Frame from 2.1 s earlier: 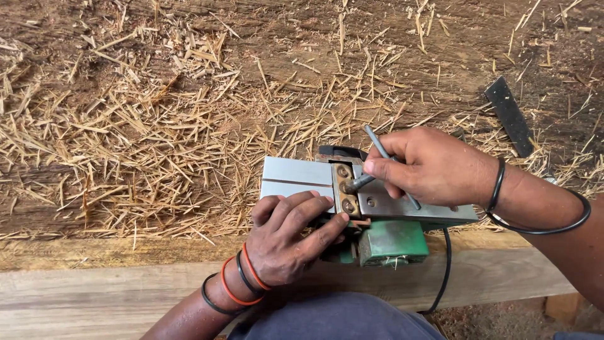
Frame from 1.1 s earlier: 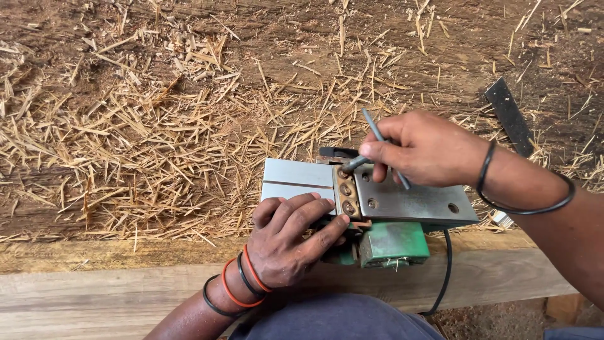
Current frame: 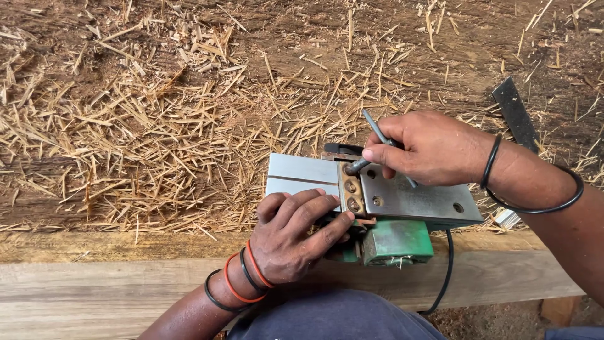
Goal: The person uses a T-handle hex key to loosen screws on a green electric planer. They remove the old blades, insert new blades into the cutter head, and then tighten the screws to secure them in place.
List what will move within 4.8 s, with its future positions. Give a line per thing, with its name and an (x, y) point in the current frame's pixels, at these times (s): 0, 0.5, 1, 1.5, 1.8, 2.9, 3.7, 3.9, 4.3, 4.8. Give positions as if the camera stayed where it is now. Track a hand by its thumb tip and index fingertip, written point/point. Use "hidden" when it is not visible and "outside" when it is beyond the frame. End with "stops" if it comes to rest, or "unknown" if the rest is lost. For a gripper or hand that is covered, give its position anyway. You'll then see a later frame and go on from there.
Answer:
T-handle hex key: (382, 151) (377, 152) (373, 156) (397, 128) (391, 100) (395, 99) stops
right hand: (372, 154)/(379, 161) (374, 159)/(384, 154) (396, 157)/(362, 158) (413, 135)/(383, 135) (395, 104)/(386, 93) (358, 185)/(362, 184) (366, 185)/(356, 186) (354, 183)/(361, 182) (357, 184)/(357, 182) (368, 183)/(352, 183)

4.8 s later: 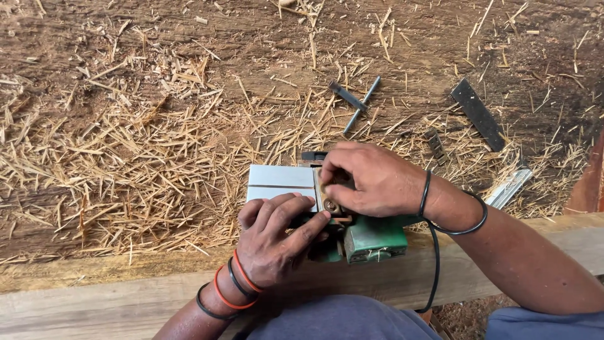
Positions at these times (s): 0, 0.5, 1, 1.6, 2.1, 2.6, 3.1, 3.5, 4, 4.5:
right hand: (341, 185)/(327, 187) (326, 183)/(335, 181) (334, 189)/(328, 187) (331, 190)/(332, 191) (328, 192)/(333, 180) (328, 188)/(331, 184) (339, 190)/(327, 187) (323, 183)/(334, 180) (333, 187)/(327, 187) (322, 194)/(335, 179)

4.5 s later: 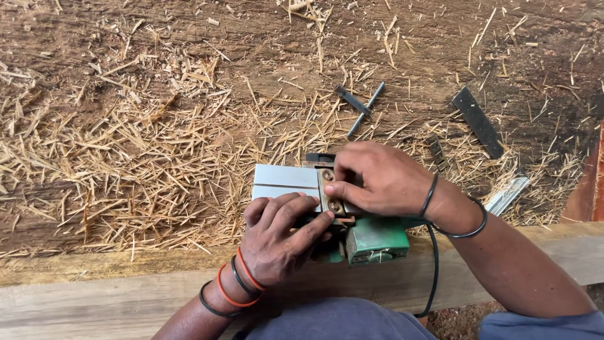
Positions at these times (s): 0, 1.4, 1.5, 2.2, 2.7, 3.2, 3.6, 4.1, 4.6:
small blade clamp screw: hidden (333, 193) (331, 190) hidden hidden (331, 188) (360, 158) (372, 144) (384, 129)
right hand: (329, 196)/(342, 182) (348, 188)/(333, 192) (344, 196)/(332, 184) (342, 193)/(333, 192) (332, 190)/(341, 186) (334, 201)/(330, 186) (365, 161)/(356, 160) (382, 151)/(377, 144) (343, 257)/(331, 204)

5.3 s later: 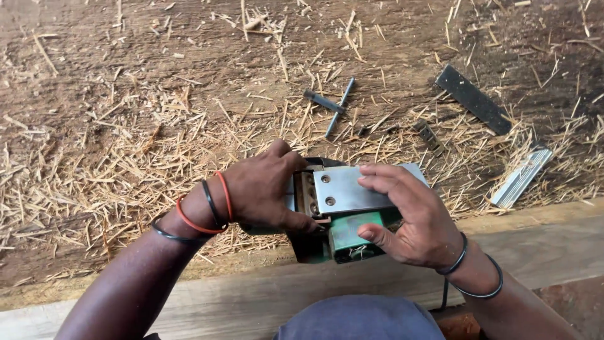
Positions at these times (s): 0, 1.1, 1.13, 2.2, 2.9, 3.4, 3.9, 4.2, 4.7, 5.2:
green electric planer: (332, 203) (332, 200) (332, 200) (334, 204) (327, 208) (313, 204) (318, 201) stops
slotted planer blade: (299, 194) (296, 189) (296, 189) (292, 195) (201, 231) (204, 210) (219, 207) (222, 211) (224, 213) (229, 211)
left hand: (311, 229)/(299, 165) (301, 222)/(290, 169) (300, 222)/(290, 169) (282, 222)/(278, 172) (180, 265)/(212, 193) (178, 239)/(220, 184) (197, 247)/(231, 190) (201, 248)/(233, 189) (202, 251)/(236, 190) (208, 251)/(240, 191)
right hand: (355, 234)/(360, 182) (349, 229)/(355, 186) (348, 229)/(355, 186) (347, 229)/(351, 185) (309, 288)/(293, 213) (298, 278)/(286, 202) (299, 270)/(297, 196) (303, 270)/(309, 199) (300, 293)/(290, 205) (300, 292)/(295, 205)

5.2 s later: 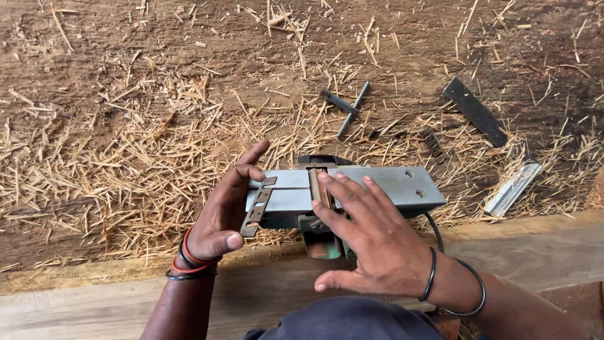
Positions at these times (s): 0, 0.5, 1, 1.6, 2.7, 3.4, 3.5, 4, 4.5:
slotted planer blade: (259, 206) (268, 205) (285, 207) (292, 196) (300, 200) stops
left hand: (241, 244)/(266, 186) (254, 241)/(271, 184) (277, 240)/(280, 181) (280, 230)/(286, 168) (290, 229)/(291, 168) (290, 231)/(293, 168) (288, 230)/(290, 170) (289, 231)/(292, 174) (291, 235)/(291, 177)
right hand: (319, 288)/(315, 202) (326, 279)/(325, 199) (325, 282)/(314, 198) (332, 257)/(324, 198) (338, 226)/(324, 196) (322, 223)/(314, 166) (323, 223)/(315, 166) (325, 220)/(316, 167) (333, 217)/(313, 165)

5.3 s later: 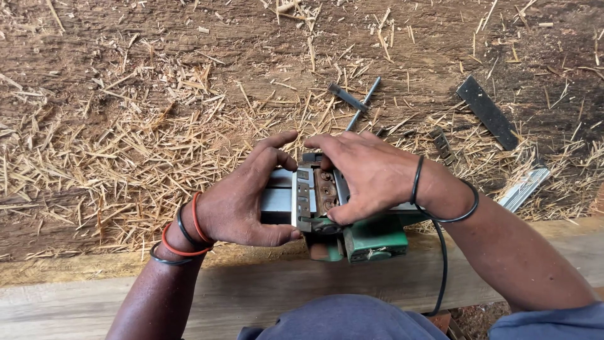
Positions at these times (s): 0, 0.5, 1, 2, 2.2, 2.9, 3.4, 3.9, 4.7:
slotted planer blade: (301, 199) (301, 199) (300, 200) (300, 202) (299, 203) (293, 203) (307, 213) (305, 223) (306, 230)
left hand: (290, 233)/(294, 172) (290, 232)/(293, 171) (290, 232)/(291, 172) (289, 232)/(289, 175) (289, 234)/(289, 176) (284, 232)/(284, 174) (299, 244)/(293, 180) (290, 253)/(298, 193) (294, 259)/(297, 200)
right hand: (338, 216)/(314, 144) (335, 215)/(319, 151) (344, 221)/(326, 187) (332, 220)/(324, 219) (336, 220)/(326, 217) (319, 224)/(324, 211) (328, 203)/(327, 198) (326, 211)/(328, 195) (328, 208)/(329, 196)

